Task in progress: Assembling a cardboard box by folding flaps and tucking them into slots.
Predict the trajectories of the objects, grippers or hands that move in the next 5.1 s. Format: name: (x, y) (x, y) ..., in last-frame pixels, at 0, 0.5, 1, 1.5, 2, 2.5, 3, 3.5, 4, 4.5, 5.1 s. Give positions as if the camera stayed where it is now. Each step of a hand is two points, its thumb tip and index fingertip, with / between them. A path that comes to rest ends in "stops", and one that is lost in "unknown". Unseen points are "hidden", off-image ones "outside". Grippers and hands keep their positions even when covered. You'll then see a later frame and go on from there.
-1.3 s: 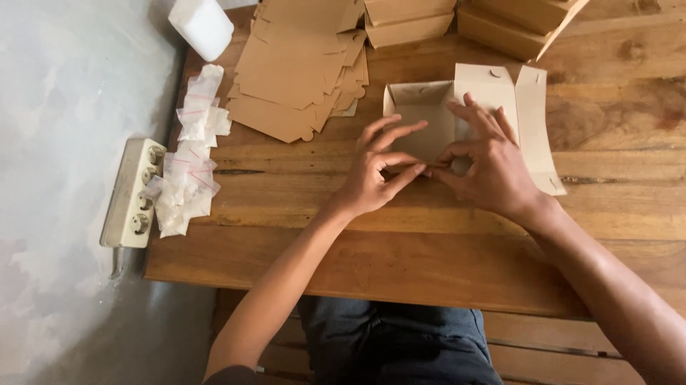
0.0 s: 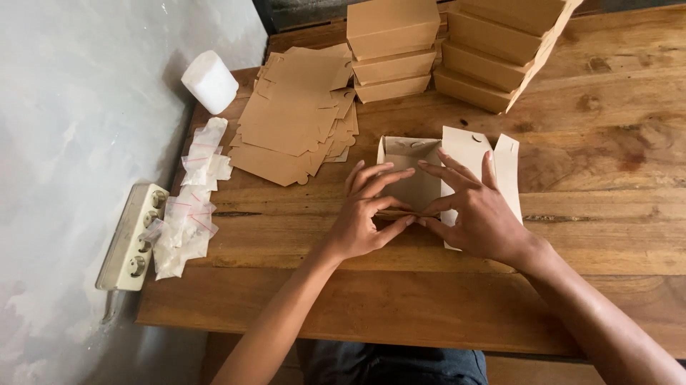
partly folded kraft cardboard box: (443, 184) (441, 183) (422, 195) (420, 189) (413, 191) (409, 188) (409, 181) (405, 164) (413, 166) (395, 201) (382, 176)
left hand: (415, 218)/(410, 211) (412, 220)/(406, 217) (378, 172)/(375, 149) (362, 177)/(356, 181) (365, 176)/(360, 170) (361, 172)/(363, 172) (355, 179)/(352, 183) (362, 181)/(351, 189) (383, 187)/(350, 206) (424, 229)/(423, 232) (409, 195)/(407, 185)
right hand: (426, 223)/(425, 222) (424, 227)/(424, 224) (420, 247)/(415, 245) (423, 245)/(414, 244) (415, 245)/(410, 246) (418, 241)/(410, 239) (438, 224)/(429, 224) (494, 137)/(494, 176) (475, 167)/(474, 150) (451, 192)/(445, 181) (436, 191)/(441, 175)

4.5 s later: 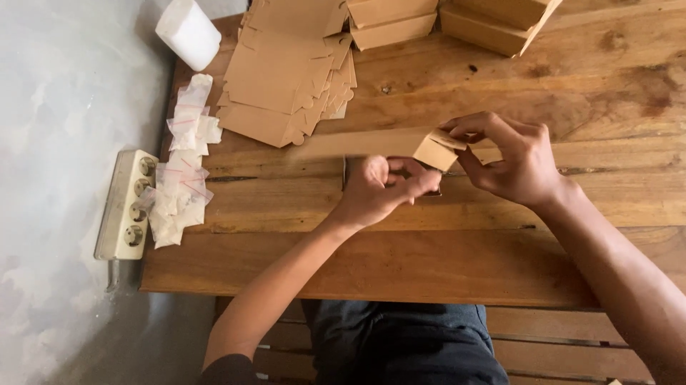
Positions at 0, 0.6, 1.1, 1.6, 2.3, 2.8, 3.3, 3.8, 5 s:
partly folded kraft cardboard box: (399, 155) (384, 129) (384, 131) (378, 139) (377, 137) (378, 137) (395, 134) (401, 135) (428, 124)
left hand: (431, 184)/(429, 188) (414, 148)/(411, 137) (410, 145)/(409, 138) (421, 153)/(420, 147) (424, 156)/(423, 146) (419, 152)/(418, 145) (434, 168)/(424, 153) (434, 163)/(429, 164) (373, 130)/(357, 119)
right hand: (459, 143)/(454, 131) (442, 143)/(448, 125) (449, 131)/(449, 126) (438, 138)/(440, 135) (435, 146)/(441, 133) (428, 154)/(434, 139) (419, 159)/(454, 145) (424, 160)/(463, 150) (503, 120)/(520, 132)

